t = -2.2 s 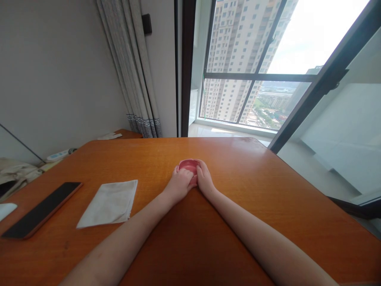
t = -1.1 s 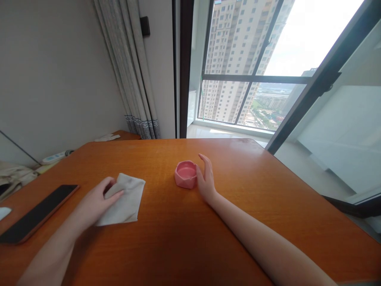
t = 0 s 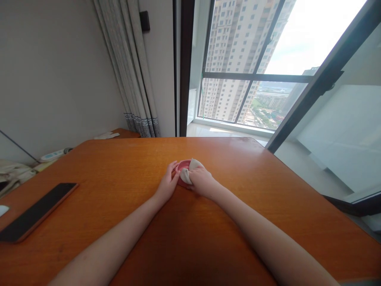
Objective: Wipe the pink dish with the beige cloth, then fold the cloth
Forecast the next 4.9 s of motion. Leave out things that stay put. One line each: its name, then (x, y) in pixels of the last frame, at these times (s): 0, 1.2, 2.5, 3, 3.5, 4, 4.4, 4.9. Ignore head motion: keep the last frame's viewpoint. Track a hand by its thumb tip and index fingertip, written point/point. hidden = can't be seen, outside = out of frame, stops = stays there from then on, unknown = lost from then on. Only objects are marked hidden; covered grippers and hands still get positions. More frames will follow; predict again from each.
pink dish: (185, 172) (175, 169) (174, 167) (174, 167) (171, 165) (177, 168) (178, 165) (177, 164)
beige cloth: (190, 172) (181, 175) (183, 176) (185, 174) (179, 173) (184, 178) stops
left hand: (179, 171)/(178, 162) (168, 164)/(168, 157) (174, 171)/(163, 154) (174, 172)/(167, 154) (167, 169)/(161, 157) (174, 169)/(169, 160) (176, 171)/(164, 159) (177, 170)/(163, 155)
right hand: (186, 185)/(187, 181) (181, 181)/(179, 183) (182, 181)/(183, 183) (184, 178)/(183, 179) (179, 181)/(174, 179) (180, 182)/(179, 184) (182, 180)/(181, 182) (182, 180)/(181, 182)

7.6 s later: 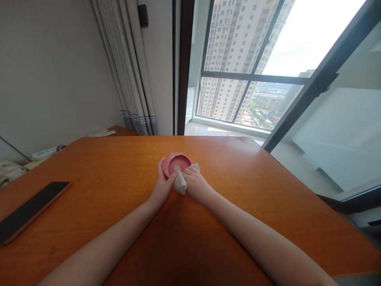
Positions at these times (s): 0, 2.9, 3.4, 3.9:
beige cloth: (182, 179) (191, 174) (187, 177) (184, 178)
left hand: (174, 169)/(165, 159) (171, 164)/(177, 163) (171, 163)/(178, 162) unknown
right hand: (180, 182)/(181, 184) (185, 181)/(185, 176) stops

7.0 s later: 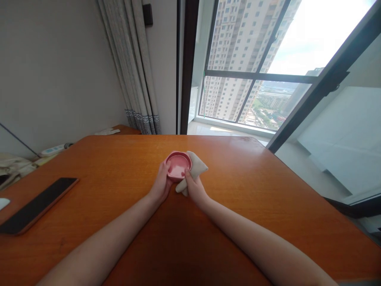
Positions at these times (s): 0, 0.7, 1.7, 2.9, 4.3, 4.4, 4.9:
pink dish: (179, 166) (184, 167) (188, 171) (183, 169) (176, 169) (172, 167) (177, 171)
beige cloth: (195, 168) (200, 164) (203, 161) (200, 163) (194, 164) (188, 177) (193, 173)
left hand: (171, 162)/(174, 157) (175, 163)/(180, 159) (180, 170)/(176, 156) (173, 161)/(179, 158) (169, 164)/(171, 162) (166, 163)/(168, 163) (170, 163)/(171, 161)
right hand: (190, 167)/(188, 160) (194, 164)/(191, 159) (199, 160)/(193, 157) (194, 165)/(189, 159) (192, 162)/(183, 163) (186, 166)/(180, 165) (190, 164)/(185, 163)

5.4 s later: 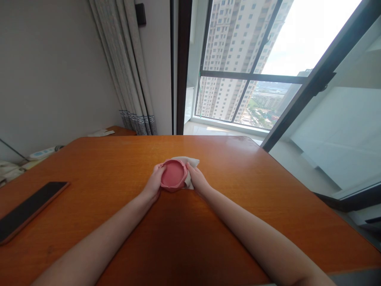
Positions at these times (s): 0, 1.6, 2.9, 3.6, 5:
pink dish: (174, 175) (168, 168) (234, 158) stops
beige cloth: (189, 169) (184, 178) (182, 177) (182, 179) (174, 166)
left hand: (166, 166)/(166, 164) (158, 163)/(158, 159) (179, 190)/(184, 188) (181, 181)/(179, 182) (154, 170)/(149, 163)
right hand: (186, 162)/(181, 162) (186, 162)/(179, 169) (242, 157)/(240, 153) (243, 159)/(240, 157) (196, 168)/(201, 158)

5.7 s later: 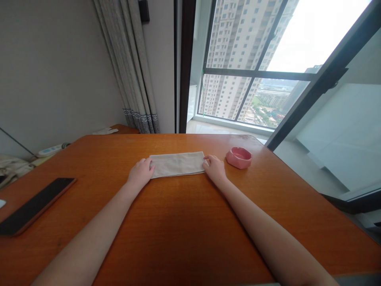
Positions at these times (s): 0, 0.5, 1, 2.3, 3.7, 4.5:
beige cloth: (177, 164) (176, 163) (167, 169) (236, 188) (269, 193) (269, 193)
left hand: (154, 166)/(152, 163) (154, 166)/(154, 157) (180, 176)/(188, 168) (186, 182)/(188, 185) (184, 190)/(188, 187) (184, 190)/(189, 186)
right hand: (206, 163)/(204, 160) (193, 171)/(192, 163) (184, 179)/(181, 172) (240, 189)/(245, 189) (182, 187)/(173, 177) (182, 187)/(173, 177)

